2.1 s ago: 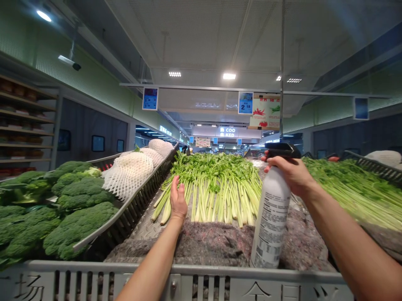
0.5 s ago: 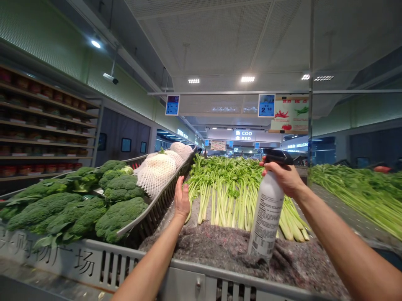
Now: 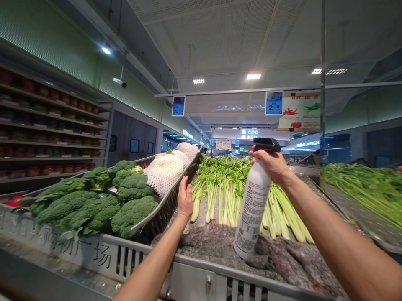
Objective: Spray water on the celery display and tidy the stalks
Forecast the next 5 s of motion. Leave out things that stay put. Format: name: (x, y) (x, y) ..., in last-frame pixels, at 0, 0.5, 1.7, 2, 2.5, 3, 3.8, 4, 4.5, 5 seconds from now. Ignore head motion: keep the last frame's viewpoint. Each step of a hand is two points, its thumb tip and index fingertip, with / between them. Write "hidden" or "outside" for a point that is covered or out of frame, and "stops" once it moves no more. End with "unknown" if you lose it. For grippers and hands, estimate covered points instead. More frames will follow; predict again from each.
white spray bottle with black trigger: (254, 202) (240, 205) (250, 213) (260, 210) (271, 206) (278, 204) (310, 224) (314, 224) (311, 225) (336, 228)
left hand: (188, 185)/(187, 177) (186, 189)/(185, 181) (187, 190)/(187, 183) (188, 190)/(187, 182) (189, 191)/(188, 183) (190, 191)/(189, 183) (200, 185)/(198, 176) (205, 187)/(202, 178) (201, 188)/(202, 181) (200, 187)/(200, 181)
right hand: (252, 153)/(252, 149) (235, 159)/(236, 155) (246, 162)/(240, 153) (260, 160)/(260, 155) (276, 155)/(277, 151) (284, 152)/(282, 147) (308, 167)/(308, 163) (313, 169)/(315, 165) (308, 168)/(308, 164) (329, 167)/(330, 163)

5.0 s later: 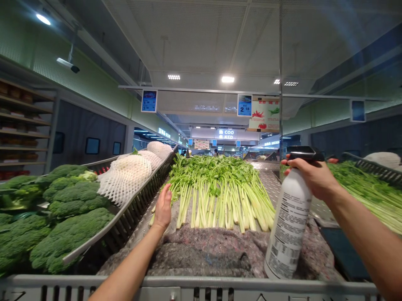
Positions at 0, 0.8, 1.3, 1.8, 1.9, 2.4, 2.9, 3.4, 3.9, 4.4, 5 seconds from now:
white spray bottle with black trigger: (290, 217) (288, 220) (319, 198) (346, 180) (351, 176) (332, 192) (281, 218) (273, 219) (274, 210) (273, 214) (268, 213)
left hand: (168, 192)/(170, 184) (171, 193)/(171, 184) (261, 280)/(274, 266) (296, 278)/(302, 260) (299, 286)/(307, 264) (264, 280)/(278, 261) (231, 224)/(234, 212) (193, 188)/(193, 179) (175, 183)/(176, 176) stops
right hand: (284, 163)/(285, 159) (283, 167)/(283, 162) (332, 157)/(335, 154) unknown

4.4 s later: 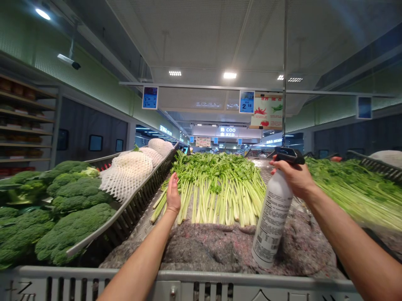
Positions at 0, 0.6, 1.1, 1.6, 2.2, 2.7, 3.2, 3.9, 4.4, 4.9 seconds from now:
white spray bottle with black trigger: (274, 212) (269, 212) (259, 214) (254, 214) (236, 207) (234, 211) (226, 207) (232, 209) (238, 209) (246, 209)
left hand: (174, 180)/(175, 173) (174, 180)/(176, 173) (166, 180)/(167, 172) (168, 184)/(168, 175) (166, 183)/(166, 174) (164, 168)/(164, 158) (157, 168)/(158, 159) (164, 164)/(165, 156) (174, 162)/(173, 155) (177, 162)/(177, 155)
right hand: (272, 162)/(273, 159) (263, 163)/(264, 159) (254, 160)/(253, 157) (246, 164)/(246, 161) (225, 159)/(225, 157) (220, 162)/(219, 160) (210, 159)/(208, 156) (220, 161)/(219, 158) (228, 160)/(228, 158) (242, 160)/(243, 157)

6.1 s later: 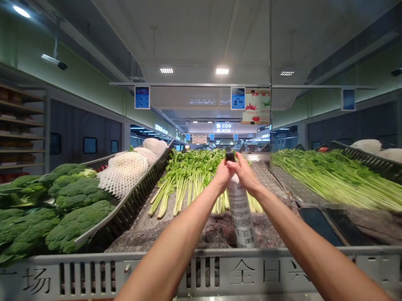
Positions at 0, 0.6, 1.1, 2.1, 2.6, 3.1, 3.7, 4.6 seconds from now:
white spray bottle with black trigger: (239, 205) (182, 187) (167, 200) (166, 223) (173, 231) (170, 225) (170, 223) (184, 212)
left hand: (237, 162)/(234, 160) (186, 135)/(185, 138) (186, 147)/(183, 149) (181, 156)/(180, 158) (194, 164)/(191, 165) (187, 155)/(185, 156) (185, 151)/(184, 153) (203, 139)/(200, 141)
right hand: (231, 162)/(234, 154) (271, 190)/(271, 185) (257, 189)/(257, 185) (255, 195)/(253, 194) (232, 171)/(233, 166) (237, 187)/(235, 186) (235, 193)/(233, 192) (232, 196)/(230, 196)

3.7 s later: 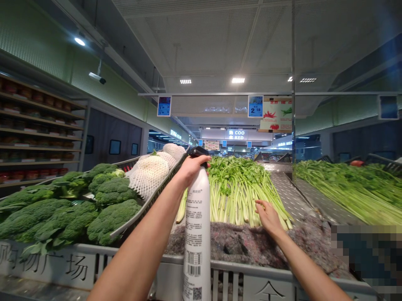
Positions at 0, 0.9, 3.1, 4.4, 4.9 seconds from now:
white spray bottle with black trigger: (197, 227) (212, 218) (232, 211) (284, 212) (264, 208)
left hand: (211, 158)/(209, 159) (232, 147)/(227, 149) (260, 160)/(251, 153) (197, 193)/(194, 188) (191, 191)/(190, 187)
right hand: (257, 204)/(254, 203) (254, 207)/(251, 207) (240, 162)/(240, 156) (282, 160)/(283, 157) (258, 155)/(257, 152)

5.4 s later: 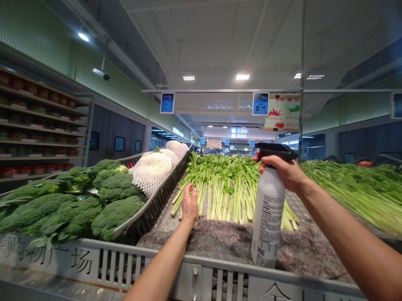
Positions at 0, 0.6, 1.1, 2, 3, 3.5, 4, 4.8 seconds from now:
white spray bottle with black trigger: (269, 211) (280, 213) (284, 217) (300, 221) (259, 213) (263, 215) (278, 212) (292, 217)
right hand: (263, 159)/(258, 157) (279, 160)/(278, 157) (280, 165)/(281, 162) (300, 167)/(301, 163) (244, 169)/(241, 166) (248, 173)/(243, 170) (275, 167)/(275, 163) (286, 165)/(287, 162)

